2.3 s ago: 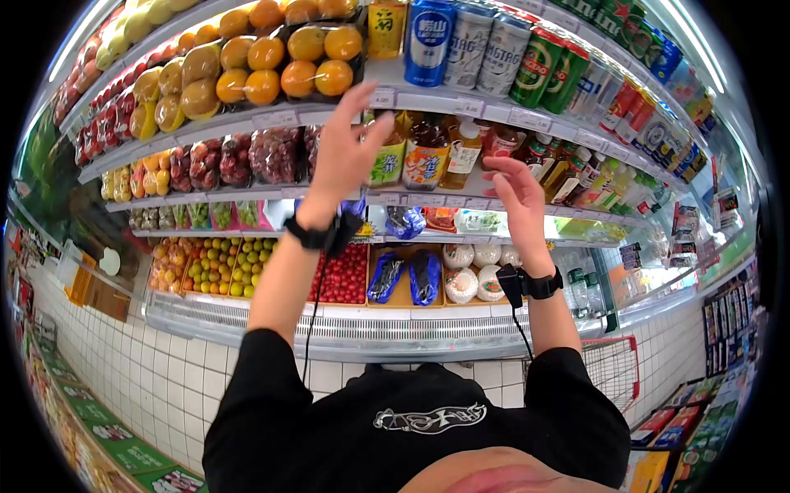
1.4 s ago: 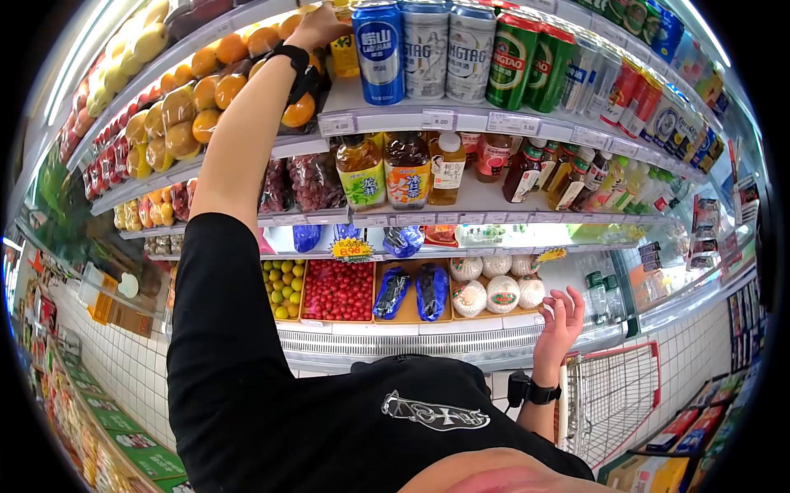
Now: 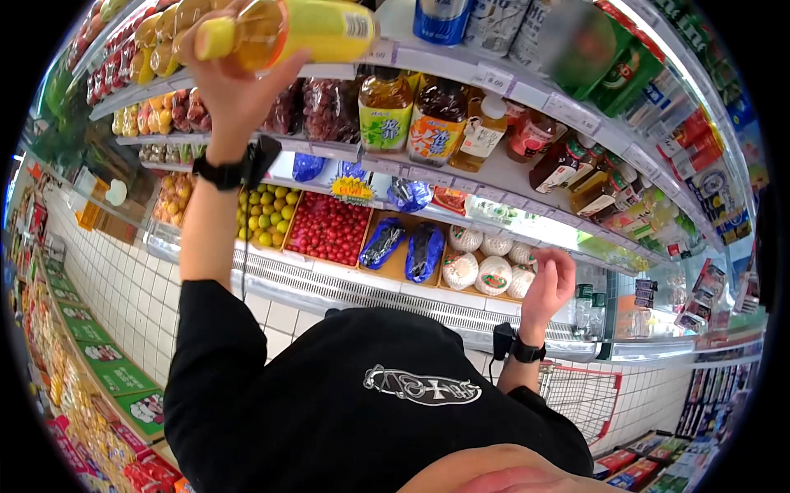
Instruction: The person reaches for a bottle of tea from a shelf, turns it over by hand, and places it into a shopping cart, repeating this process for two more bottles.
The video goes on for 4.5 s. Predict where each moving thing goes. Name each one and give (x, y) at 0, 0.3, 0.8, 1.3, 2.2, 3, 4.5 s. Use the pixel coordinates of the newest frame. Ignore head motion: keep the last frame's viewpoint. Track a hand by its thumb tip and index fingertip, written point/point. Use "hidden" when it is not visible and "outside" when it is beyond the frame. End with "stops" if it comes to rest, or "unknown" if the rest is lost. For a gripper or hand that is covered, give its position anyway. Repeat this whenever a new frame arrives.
yellow chrysanthemum tea bottle: (294, 33) (355, 195) (436, 236) (440, 257) (428, 242) (441, 241) (460, 233)
left hand: (295, 52)/(229, 11) (334, 197)/(287, 114) (445, 237)/(398, 151) (444, 301)/(399, 184) (427, 266)/(402, 183) (442, 265)/(420, 182) (437, 275)/(416, 187)
right hand: (548, 262)/(549, 250) (448, 239)/(459, 178) (441, 245)/(431, 200) (463, 244)/(432, 213) (449, 241)/(431, 214) (461, 237)/(445, 210) (464, 260)/(479, 197)

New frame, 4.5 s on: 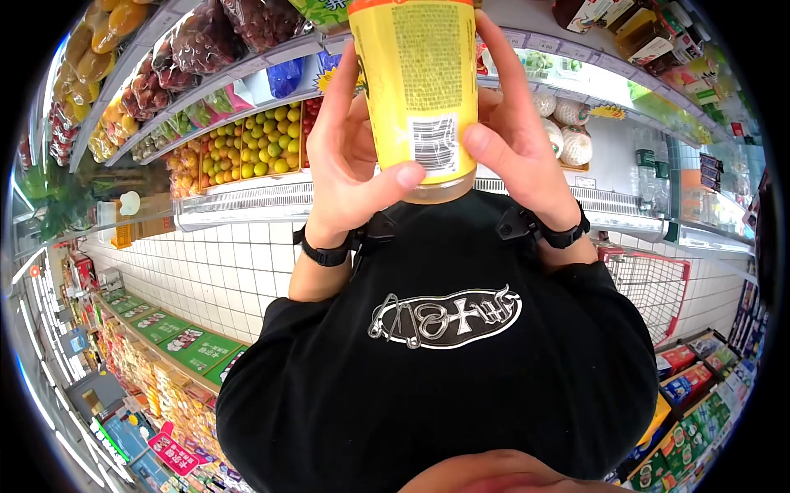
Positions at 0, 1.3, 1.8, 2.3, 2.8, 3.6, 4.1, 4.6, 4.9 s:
yellow chrysanthemum tea bottle: (420, 80) (448, 68) (445, 65) (440, 77) (466, 77) (462, 84) (458, 85) (450, 87) (439, 79)
left hand: (421, 168)/(352, 41) (407, 117)/(393, 40) (447, 125)/(392, 29) (416, 131)/(374, 31) (424, 127)/(403, 49) (426, 160)/(399, 44) (448, 138)/(406, 41) (434, 128)/(395, 51) (413, 113)/(388, 49)
right hand: (461, 131)/(471, 26) (474, 105)/(507, 28) (464, 110)/(507, 14) (485, 115)/(483, 33) (483, 110)/(480, 51) (502, 92)/(479, 32) (490, 79)/(476, 35) (486, 77)/(465, 39) (460, 107)/(457, 37)

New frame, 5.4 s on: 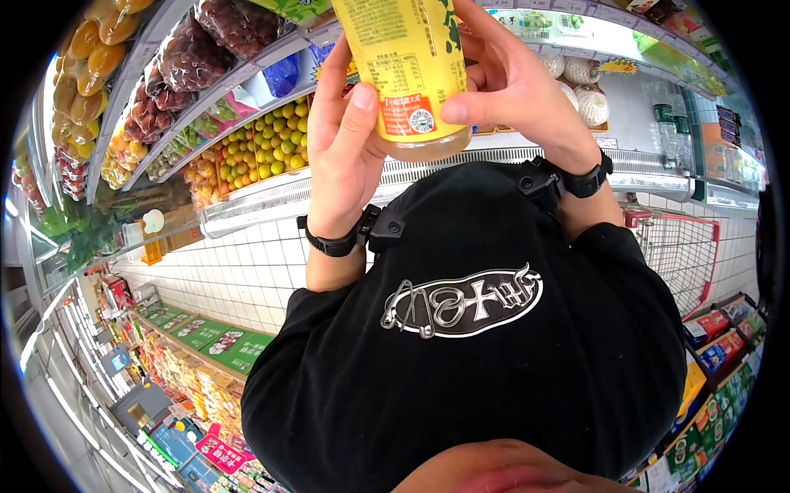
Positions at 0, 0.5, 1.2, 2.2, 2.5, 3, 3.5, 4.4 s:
yellow chrysanthemum tea bottle: (405, 52) (410, 47) (374, 66) (414, 96) (419, 92) (412, 92) (424, 64) (396, 119)
left hand: (359, 84)/(355, 33) (364, 71)/(364, 33) (438, 140)/(380, 55) (353, 114)/(372, 51) (448, 149)/(406, 64) (389, 158)/(386, 65) (425, 116)/(383, 44) (401, 178)/(379, 73)
right hand: (453, 113)/outside (448, 68)/(440, 4) (420, 123)/(411, 16) (421, 116)/outside (415, 115)/outside (452, 140)/(383, 32) (446, 70)/(431, 7) (441, 109)/(428, 10)

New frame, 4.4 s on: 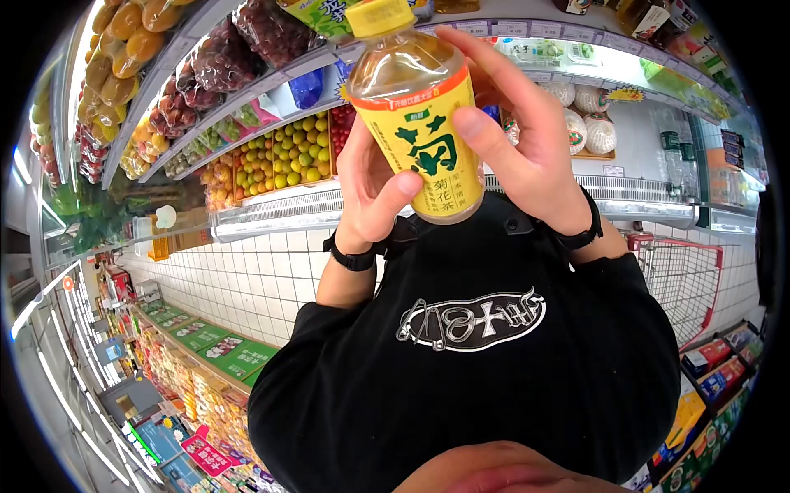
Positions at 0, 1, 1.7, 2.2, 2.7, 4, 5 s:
yellow chrysanthemum tea bottle: (418, 121) (472, 214) (398, 338) (545, 426) (681, 409) (628, 287) hidden
left hand: (418, 176)/(403, 88) (451, 240)/(457, 155) (392, 324)/(439, 255) (514, 392)/(569, 356) (651, 359)/(665, 354) (659, 280)/(663, 258) (188, 134)/(172, 78)
right hand: (455, 117)/(448, 36) (497, 127)/(463, 86) (464, 289)/(450, 232) (570, 405)/(591, 386) (684, 401)/(685, 399) (641, 279)/(641, 279) (513, 150)/(509, 134)

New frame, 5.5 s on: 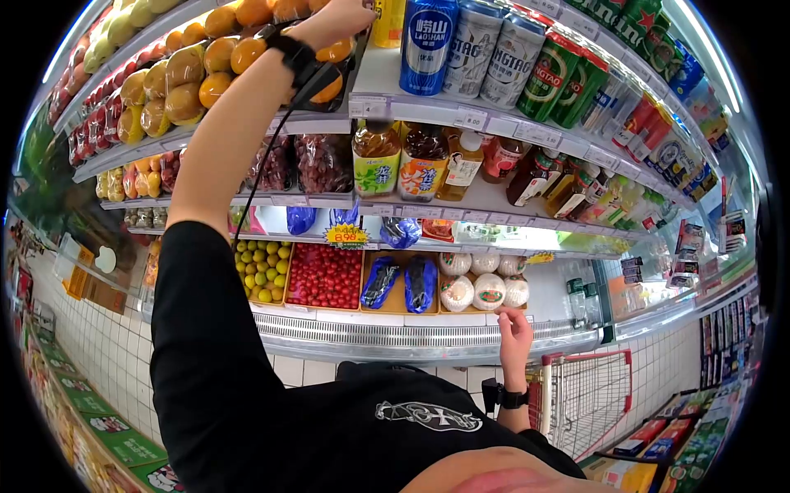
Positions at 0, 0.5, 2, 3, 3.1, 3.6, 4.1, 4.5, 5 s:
yellow chrysanthemum tea bottle: (390, 21) (388, 21) (380, 20) (377, 272) (384, 281) (416, 246) (409, 231) (428, 244) (437, 250)
left hand: (378, 13)/(390, 2) outside (365, 20)/(368, 6) (350, 235)/(346, 215) (356, 236)/(356, 222) (413, 276)/(406, 237) (401, 248)/(406, 221) (433, 270)/(421, 221) (442, 275)/(427, 227)
right hand: (502, 316)/(499, 310) (510, 325)/(511, 317) (474, 305)/(469, 299) (414, 330)/(397, 261) (423, 343)/(394, 268) (423, 315)/(438, 239) (535, 356)/(514, 313) (653, 400)/(633, 383) (619, 344)/(601, 315)

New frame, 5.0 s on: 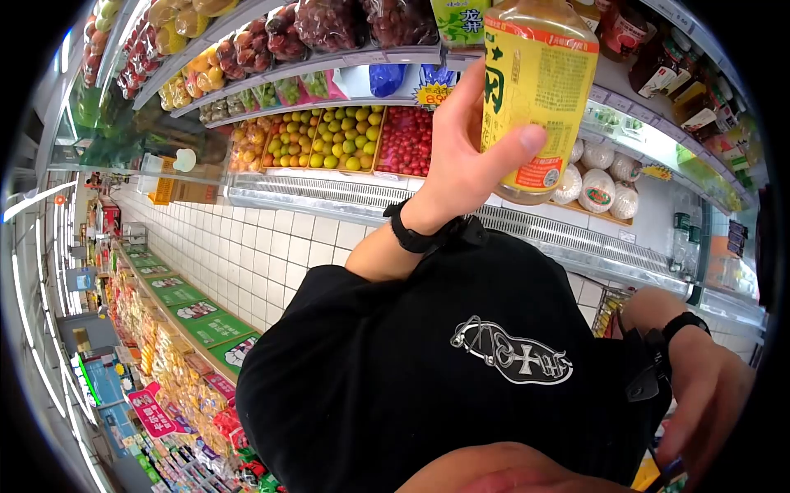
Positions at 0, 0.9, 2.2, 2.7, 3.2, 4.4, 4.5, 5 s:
yellow chrysanthemum tea bottle: (536, 92) (603, 136) (621, 163) (621, 141) (633, 117) (607, 146) (608, 154) (487, 147)
left hand: (542, 134)/(521, 62) (596, 142)/(588, 111) (629, 213)/(586, 104) (631, 184)/(581, 80) (636, 156)/(579, 58) (597, 169)/(557, 100) (604, 213)/(544, 102) (486, 242)/(394, 100)

